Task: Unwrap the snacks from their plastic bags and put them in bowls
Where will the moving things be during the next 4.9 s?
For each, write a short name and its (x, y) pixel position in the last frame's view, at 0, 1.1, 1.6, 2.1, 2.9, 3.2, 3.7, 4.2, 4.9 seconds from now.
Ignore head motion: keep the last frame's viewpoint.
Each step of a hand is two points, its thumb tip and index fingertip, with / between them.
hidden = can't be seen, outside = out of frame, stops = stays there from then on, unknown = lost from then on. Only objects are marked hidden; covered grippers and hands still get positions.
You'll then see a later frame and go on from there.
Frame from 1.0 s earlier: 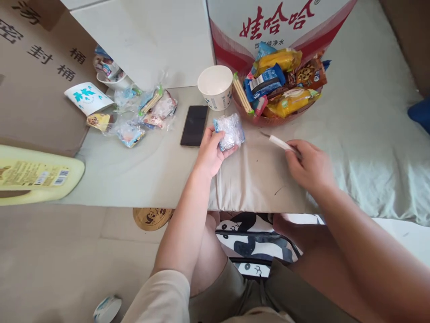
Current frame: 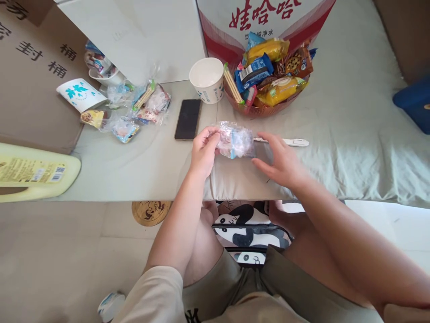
light blue snack packet: (234, 142) (227, 155) (231, 161) (244, 159) (237, 56) stops
clear plastic bag: (234, 142) (230, 156) (228, 169) (227, 174) (229, 169) (223, 196) (218, 166) (225, 162) (228, 171)
left hand: (220, 134)/(221, 134) (210, 140)/(212, 141) (207, 167)/(206, 165) (215, 143)/(211, 149) (202, 141)/(199, 147) (211, 163)/(206, 163) (178, 138)/(174, 139) (196, 152)/(189, 141) (181, 145)/(175, 153)
right hand: (256, 157)/(253, 138) (256, 158)/(256, 157) (255, 175)/(250, 171) (235, 173)/(232, 152) (268, 125)/(273, 114) (235, 179)/(233, 147) (255, 141)/(260, 134) (272, 135)/(268, 119) (280, 136)/(285, 143)

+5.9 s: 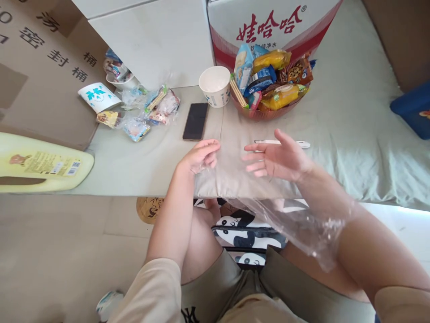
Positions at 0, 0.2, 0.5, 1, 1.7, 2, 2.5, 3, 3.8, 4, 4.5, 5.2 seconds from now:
clear plastic bag: (275, 208) (268, 216) (250, 166) (239, 159) (244, 157) (240, 154) (241, 146) (249, 139) (210, 136) (201, 98) hidden hidden
left hand: (225, 146)/(218, 149) (229, 145)/(224, 152) (209, 122)/(224, 131) (233, 150)/(233, 142) (232, 155)/(230, 152) (232, 150)/(225, 132) (228, 146)/(225, 143) (224, 144)/(218, 137) (214, 134)/(201, 133) (200, 100)/(195, 98) unknown
right hand: (267, 128)/(247, 152) (246, 171)/(239, 176) (248, 155)/(250, 158) (250, 152)/(247, 144) (272, 128)/(265, 129) (253, 149)/(260, 131) (256, 146)/(251, 142) (256, 146)/(265, 133) (242, 147)/(240, 149) (233, 153)/(230, 155) (226, 147)/(222, 147) (225, 160)/(220, 162)

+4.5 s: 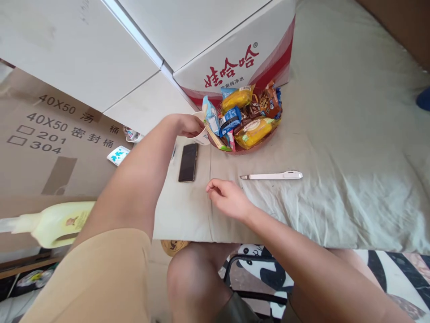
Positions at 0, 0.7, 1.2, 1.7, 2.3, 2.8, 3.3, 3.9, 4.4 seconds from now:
clear plastic bag: (154, 153) (154, 153) (154, 153) (154, 153) (156, 157) (124, 152) (209, 188) (217, 175) (222, 199)
small blue and white snack packet: hidden hidden hidden hidden (156, 159) (136, 159) (216, 193) (224, 188) (225, 206)
green-edged wafer packet: (157, 151) (157, 151) (157, 151) hidden hidden (119, 144) (208, 175) (218, 173) (215, 174)
right hand: (211, 194)/(207, 195) (214, 205)/(209, 208) (215, 204)/(209, 207) (215, 209)/(209, 212) (216, 206)/(209, 208) (213, 210)/(208, 212) (212, 212)/(208, 209) (221, 196)/(233, 166) (228, 194)/(222, 195)

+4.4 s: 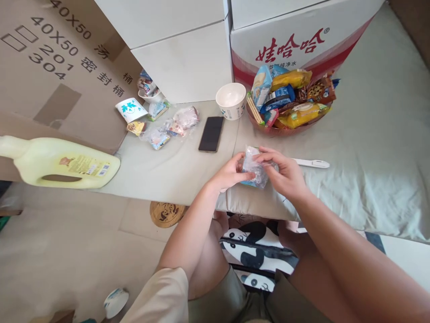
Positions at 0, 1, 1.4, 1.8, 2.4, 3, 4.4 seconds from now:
white utility knife: (306, 162) (263, 158) (286, 152) (294, 153) stops
clear plastic bag: (254, 167) (249, 150) (238, 150) (247, 158) (240, 174) (244, 180) (224, 170)
small blue and white snack packet: (253, 174) (251, 154) (238, 150) (255, 164) (241, 172) (247, 177) (244, 151)
green-edged wafer packet: (250, 142) (243, 142) (240, 158) (242, 163) (235, 182) (253, 168) (230, 177)
left hand: (259, 176)/(255, 158) (256, 160)/(240, 149) (235, 152)/(231, 142) (231, 143)/(226, 147) (218, 173)/(218, 174) (239, 181)/(235, 184) (195, 146)/(192, 151)
right hand: (261, 163)/(254, 163) (266, 164)/(261, 157) (283, 160)/(277, 152) (268, 168)/(267, 168) (266, 175)/(260, 178) (272, 185)/(272, 190) (237, 165)/(246, 165)

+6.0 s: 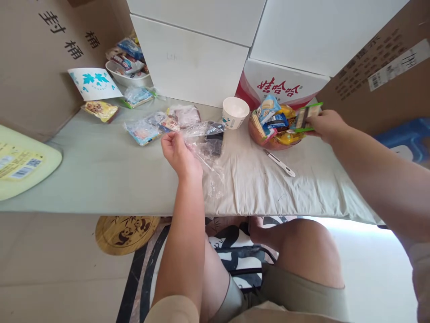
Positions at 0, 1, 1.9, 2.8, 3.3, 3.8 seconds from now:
clear plastic bag: (205, 157) (253, 172) (250, 176) (255, 189) (262, 168) (262, 176)
green-edged wafer packet: (306, 118) (297, 118) stops
left hand: (175, 125)/(175, 137) (234, 141)/(232, 150) (223, 144)/(217, 151) (232, 155)/(227, 162) (250, 145)/(254, 153) (249, 158)/(239, 159)
right hand: (296, 107)/(303, 118) (280, 158)/(281, 160) (281, 160)/(282, 156) (295, 157)/(277, 167) (270, 167)/(268, 168) (271, 171)/(271, 172)

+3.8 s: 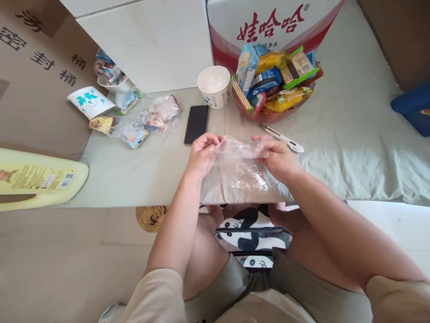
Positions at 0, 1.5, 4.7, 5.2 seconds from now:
bagged assorted snacks: (107, 70) (107, 70) (107, 70) (107, 87)
right hand: (253, 155)/(255, 155) (281, 98)/(289, 100) unknown

